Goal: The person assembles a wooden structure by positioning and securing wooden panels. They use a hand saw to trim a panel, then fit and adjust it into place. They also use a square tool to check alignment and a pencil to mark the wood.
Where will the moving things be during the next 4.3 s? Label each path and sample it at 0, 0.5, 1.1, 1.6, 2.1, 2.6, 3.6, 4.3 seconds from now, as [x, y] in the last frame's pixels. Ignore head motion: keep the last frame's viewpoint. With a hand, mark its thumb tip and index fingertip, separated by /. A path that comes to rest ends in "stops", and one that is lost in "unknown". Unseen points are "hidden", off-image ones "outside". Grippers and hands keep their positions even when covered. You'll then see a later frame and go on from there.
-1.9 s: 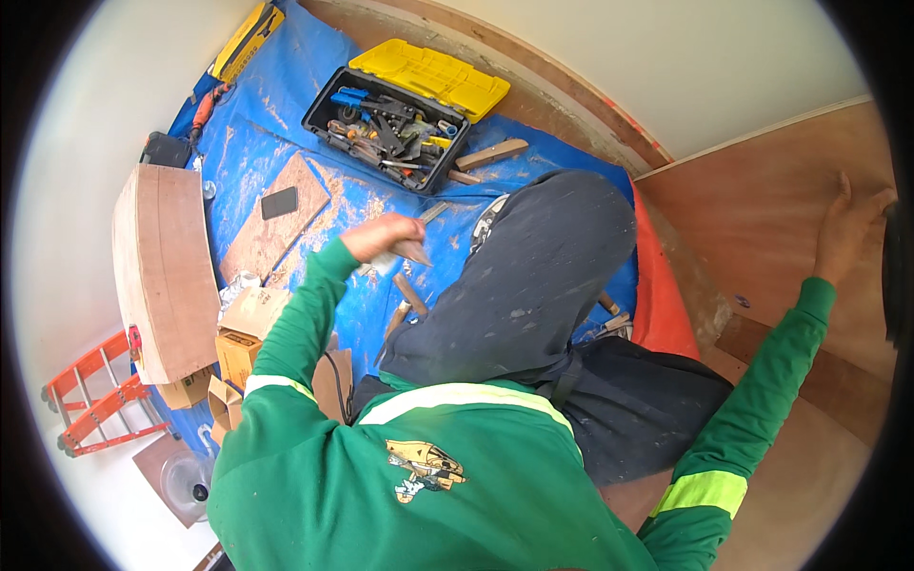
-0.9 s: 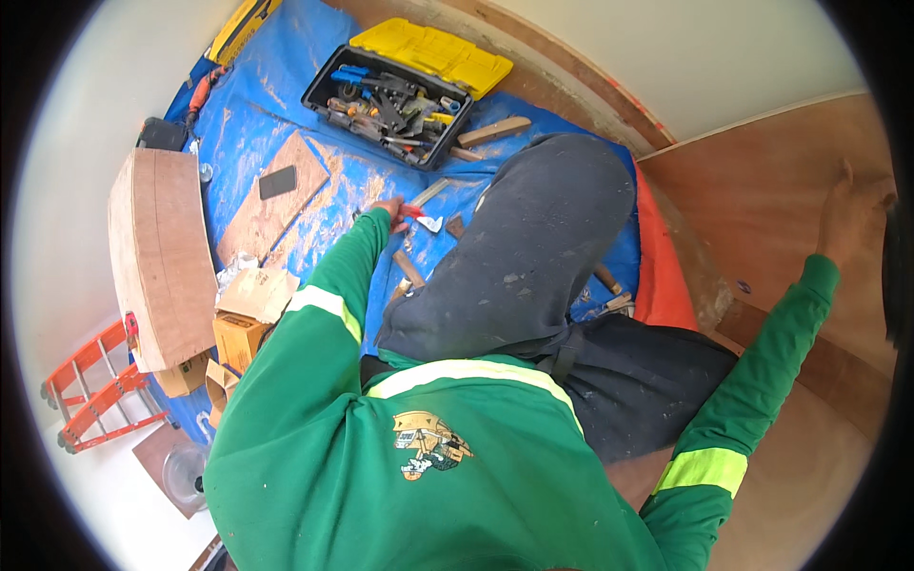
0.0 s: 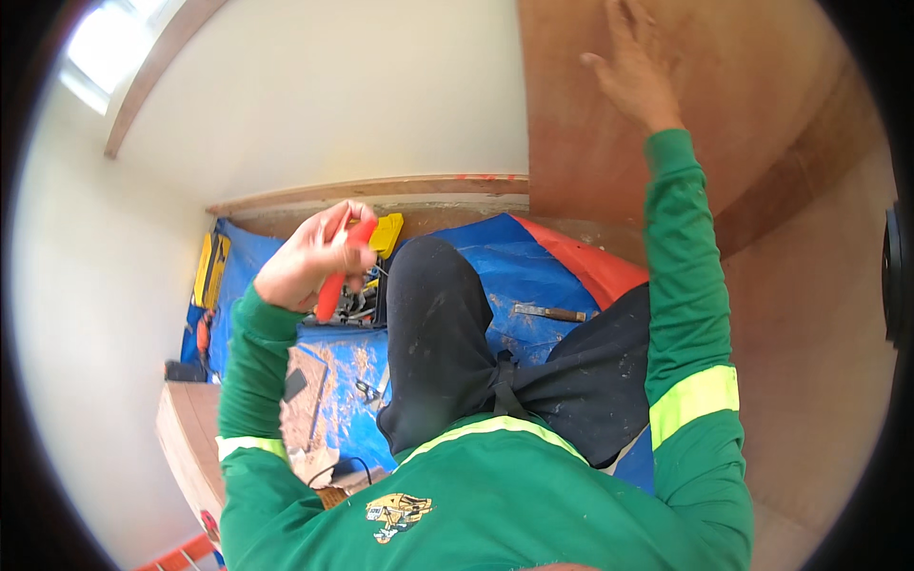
red plumb line winder with string and bob: [343, 266] [359, 79] [545, 3] [573, 20] [577, 9] [580, 24] outside outside
left hand: [358, 242]/[360, 229] [330, 99]/[367, 77] [548, 26]/outside [570, 35]/[583, 5] [594, 7]/outside [547, 5]/outside [554, 28]/[561, 30] [540, 19]/[549, 27]
right hand: [599, 58]/[624, 3] [585, 51]/[613, 2] [583, 49]/[614, 3] [600, 36]/outside [586, 25]/outside [586, 27]/[585, 19] outside unknown

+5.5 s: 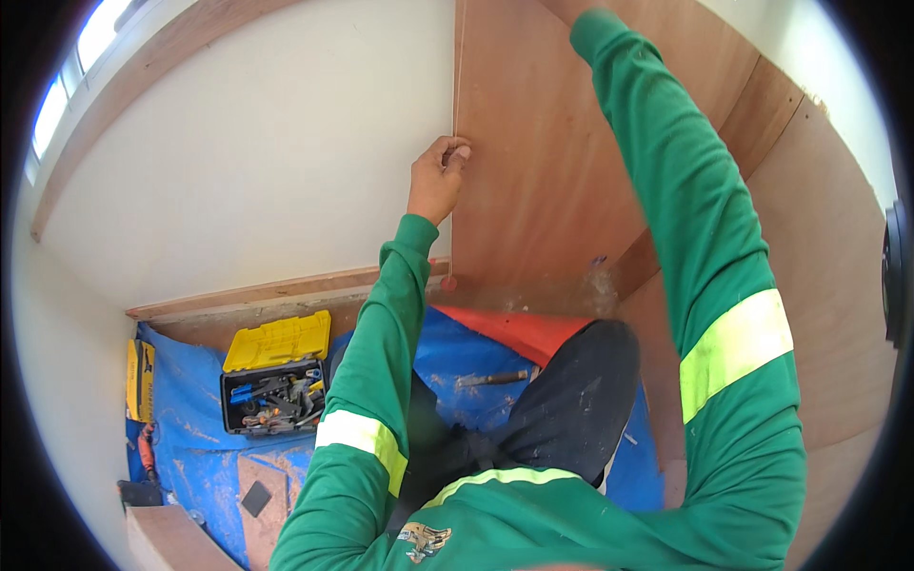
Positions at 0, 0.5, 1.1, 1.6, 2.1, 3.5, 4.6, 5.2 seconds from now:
left hand: [464, 150]/[468, 151] [461, 224]/[459, 222] [465, 241]/[463, 232] [456, 244]/[458, 228] [435, 211]/[436, 200] [426, 199]/[447, 173] stops

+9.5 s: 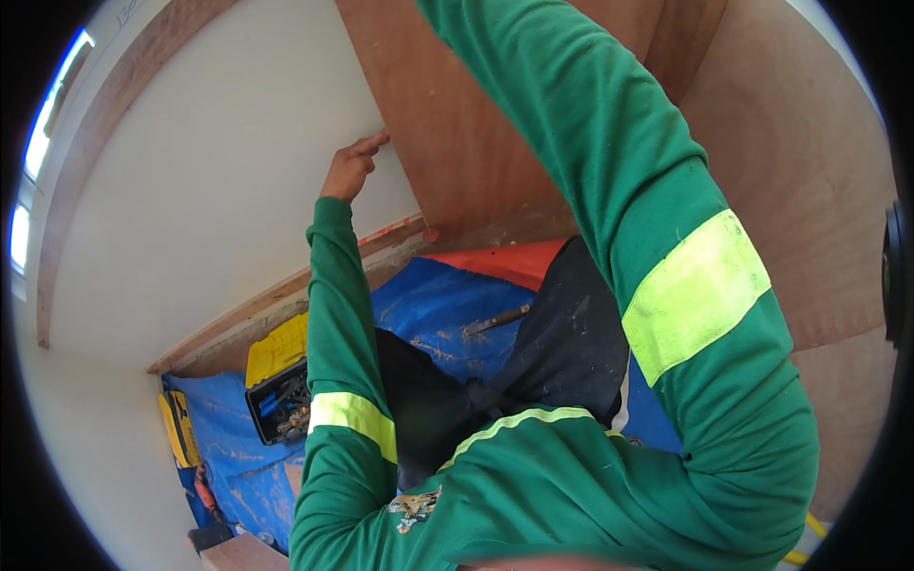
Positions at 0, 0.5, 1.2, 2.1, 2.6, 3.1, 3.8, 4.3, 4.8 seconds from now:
red plumb line winder with string and bob: hidden hidden hidden hidden outside [147, 207] [137, 487] [246, 462] [341, 480]
left hand: [367, 166]/[388, 134] [371, 166]/[389, 133] [371, 167]/[387, 136] [396, 128]/[376, 105] [316, 44]/[345, 52] unknown

